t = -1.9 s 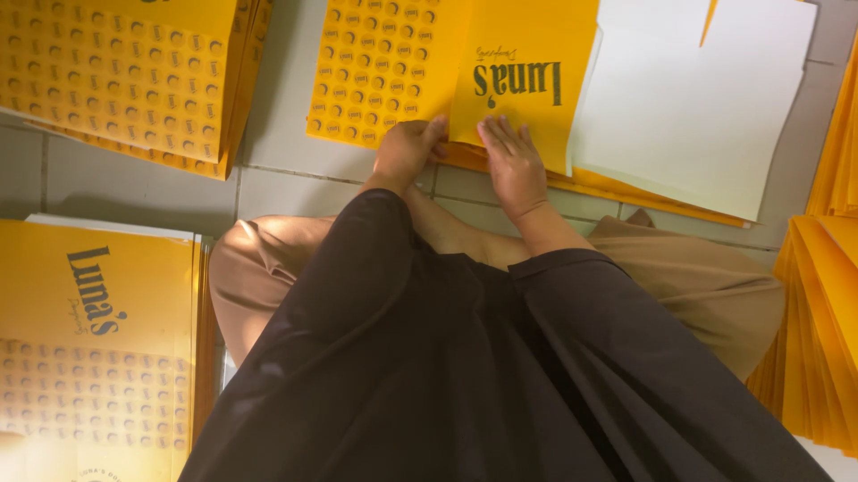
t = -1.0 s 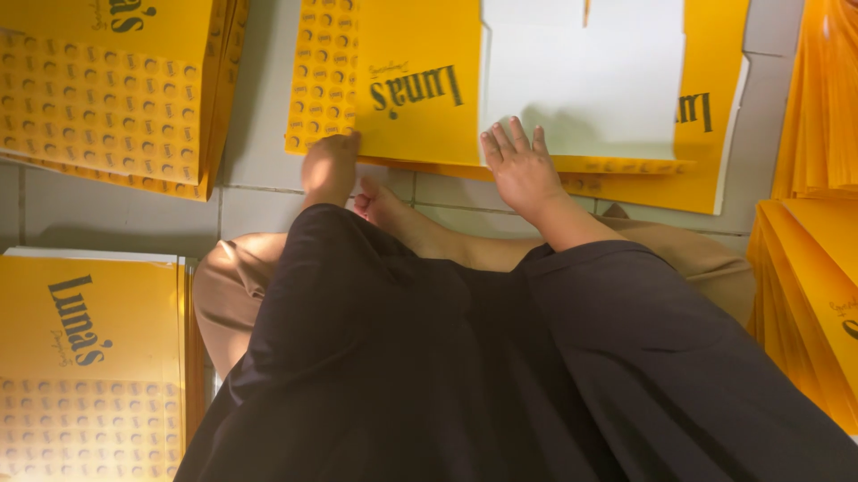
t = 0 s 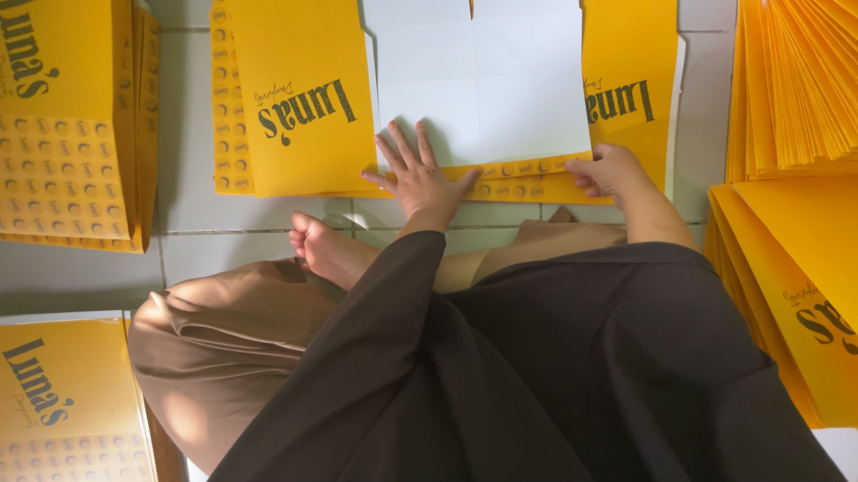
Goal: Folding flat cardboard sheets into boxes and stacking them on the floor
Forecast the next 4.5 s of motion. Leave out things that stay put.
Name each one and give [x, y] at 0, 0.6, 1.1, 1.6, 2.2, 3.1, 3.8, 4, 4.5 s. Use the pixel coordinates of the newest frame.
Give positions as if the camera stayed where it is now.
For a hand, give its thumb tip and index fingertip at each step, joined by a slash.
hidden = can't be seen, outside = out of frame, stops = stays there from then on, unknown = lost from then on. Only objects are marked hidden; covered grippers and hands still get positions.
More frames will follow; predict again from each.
yellow Luna's cardboard box sheet: [416, 87] [365, 76] [349, 81] [346, 77] [349, 78] [348, 86] [347, 87] [350, 95] [341, 102]
left hand: [479, 168]/[419, 126] [458, 173]/[420, 123] [367, 158]/[341, 117] [377, 162]/[339, 116] [379, 156]/[341, 111] [375, 159]/[340, 113] [281, 181]/[257, 170] [295, 190]/[280, 185] [285, 166]/[287, 157]
right hand: [567, 164]/[580, 163] [456, 160]/[467, 153] [407, 174]/[379, 149] [396, 175]/[396, 126] [411, 33]/outside [388, 157]/[403, 109] [363, 212]/[383, 159] [381, 216]/[397, 167] [418, 185]/[422, 160]

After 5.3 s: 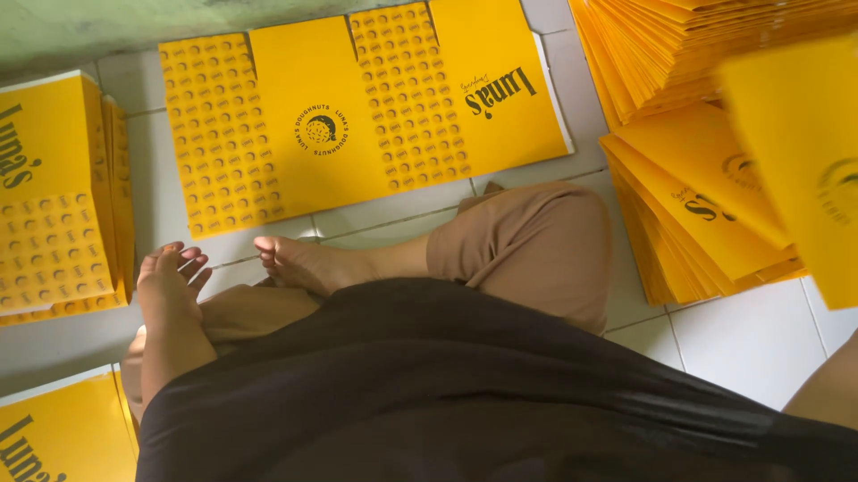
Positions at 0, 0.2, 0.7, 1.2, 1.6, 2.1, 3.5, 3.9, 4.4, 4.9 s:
yellow Luna's cardboard box sheet: [811, 161] [759, 188] [687, 151] stops
bunch of flat yellow-and-white cardboard sheets: [365, 114] [365, 114] [365, 114] [365, 114] [354, 111] [338, 115] [325, 104] outside [393, 14] [427, 60]
yellow-and-white cardboard box sheet: hidden hidden hidden hidden hidden [255, 216] hidden outside [322, 17] [381, 56]
left hand: [174, 255]/[179, 248] [169, 253]/[175, 245] [188, 238]/[183, 233] [206, 222]/[194, 218] [187, 222]/[189, 219] [172, 193]/[184, 193] [168, 180]/[175, 165] [207, 172]/[220, 155] [353, 147]/[344, 166] [165, 184]/[143, 187]
right hand: [256, 243]/[270, 258] [256, 242]/[271, 256] [254, 241]/[262, 264] [410, 195]/[386, 161] [403, 187]/[380, 166] [332, 221]/[311, 169] [277, 180]/[260, 157] [345, 11]/[361, 2] unknown

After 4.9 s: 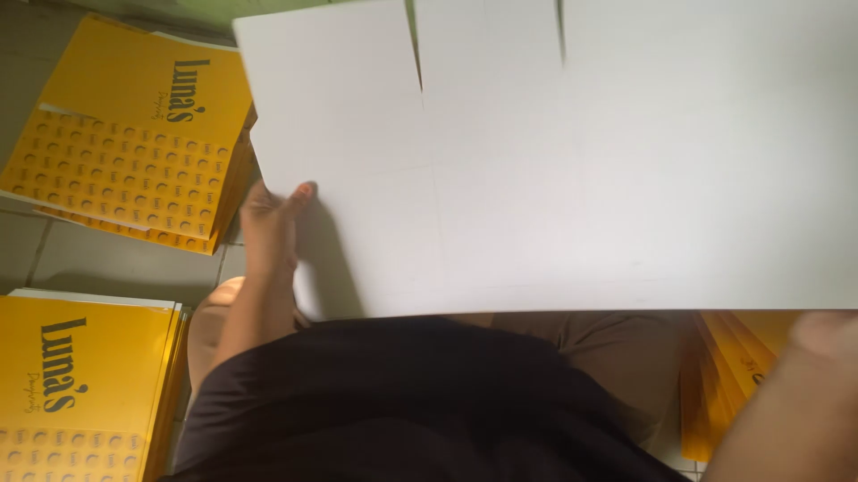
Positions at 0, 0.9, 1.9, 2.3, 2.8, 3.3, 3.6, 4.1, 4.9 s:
bunch of flat yellow-and-white cardboard sheets: [563, 161] [501, 190] [502, 184] [656, 204] stops
yellow-and-white cardboard box sheet: [563, 161] [510, 177] [500, 186] [484, 184] [489, 171] [491, 175] [483, 174] [473, 164] [493, 181]
left hand: [314, 178]/[293, 173] [347, 140]/[328, 126] [323, 223]/[308, 205] [309, 208]/[299, 201] [304, 224]/[308, 209] [306, 212]/[307, 214] [308, 226]/[308, 215] [300, 228]/[305, 217] [303, 227]/[304, 221]
right hand: outside [642, 265]/[629, 284] [431, 222]/[459, 190] [440, 197]/[437, 172] [363, 253]/[341, 223] [327, 224]/[306, 197] [378, 164]/[391, 128] [342, 148]/[336, 122] [361, 238]/[352, 202]

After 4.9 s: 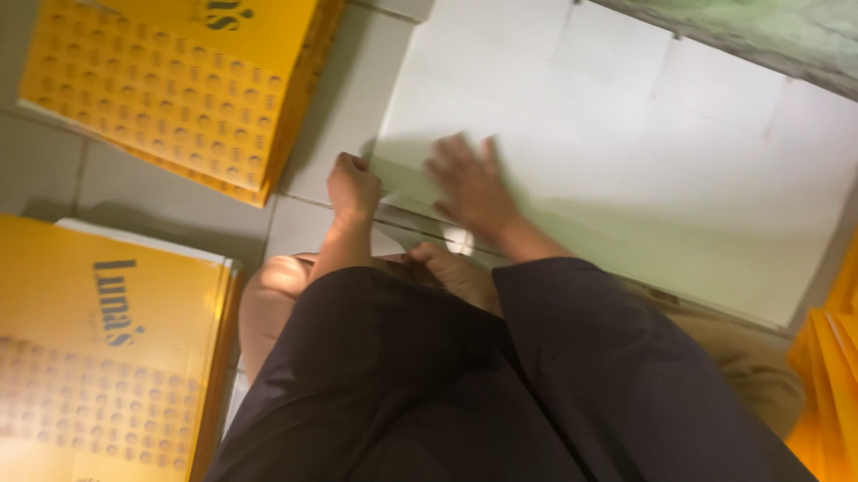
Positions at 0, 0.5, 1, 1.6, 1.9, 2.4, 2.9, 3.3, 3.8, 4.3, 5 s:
yellow-and-white cardboard box sheet: [610, 154] [604, 147] [583, 137] [548, 136] [559, 134] [586, 139] [578, 145] [605, 166] [608, 171] [609, 153] [608, 146]
left hand: [361, 177]/[362, 170] [366, 186]/[360, 166] [358, 182]/[348, 163] [317, 186]/[311, 167] [331, 192]/[322, 169] [333, 168]/[323, 157] [335, 163]/[320, 155] [370, 167]/[362, 154] [443, 222]/[443, 203] [457, 189]/[440, 183] [448, 196]/[426, 174]
right hand: [430, 209]/[425, 162] [700, 194]/[753, 216] [668, 164]/[703, 134] [717, 139]/[759, 106] [700, 140]/[765, 116] [755, 135]/[808, 120] [430, 216]/[414, 212] [481, 228]/[475, 203] [488, 222]/[490, 218] [483, 204]/[499, 206] [485, 203]/[508, 202]

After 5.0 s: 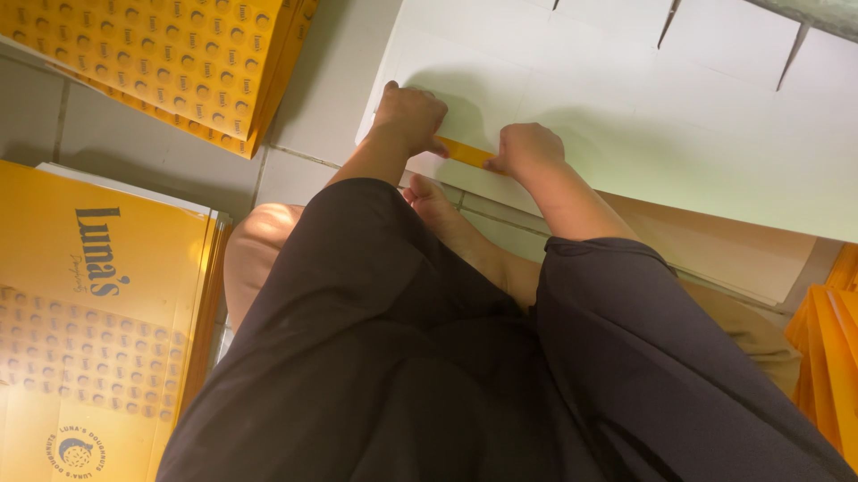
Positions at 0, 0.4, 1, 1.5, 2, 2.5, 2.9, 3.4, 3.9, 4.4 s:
yellow-and-white cardboard box sheet: [617, 107] [617, 101] [636, 108] [643, 121] [625, 122] [625, 128] [621, 136] [626, 128] [628, 121] [633, 112]
left hand: [449, 158]/[427, 133] [385, 136]/[361, 119] [467, 203]/[470, 172] [463, 191]/[462, 169] [516, 180]/[515, 188] [524, 192]/[522, 192] [552, 210]/[544, 209] [574, 212]/[559, 179] [548, 197]/[534, 141] [416, 148]/[380, 108]
right hand: [486, 166]/[510, 165] [490, 166]/[511, 169] [495, 176]/[516, 166] [628, 229]/[638, 219] [604, 218]/[614, 217] [602, 235]/[607, 220] [601, 234]/[605, 225] [593, 206]/[614, 204] [599, 209]/[620, 206] [605, 212]/[622, 211]

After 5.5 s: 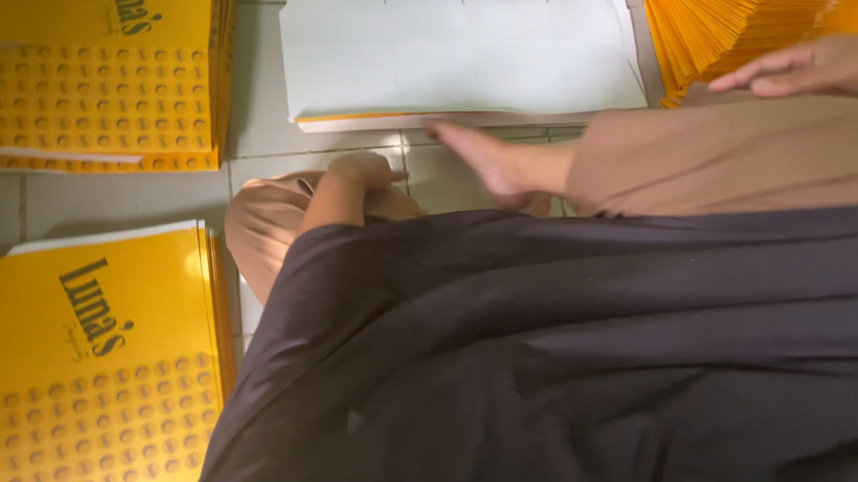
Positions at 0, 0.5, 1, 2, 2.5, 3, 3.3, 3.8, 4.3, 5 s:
yellow-and-white cardboard box sheet: [459, 47] [459, 47] [459, 47] [483, 24] [449, 26] [452, 24] [451, 19] [454, 13] [466, 11] [461, 19]
left hand: [410, 172]/[383, 176] [454, 221]/[431, 206] [460, 207]/[430, 192] [433, 118]/[430, 109] [413, 121]/[405, 116] [532, 114]/[525, 107] [529, 107]/[511, 99] [548, 130]/[562, 106] [557, 142]/[567, 103] [562, 141]/[562, 99]

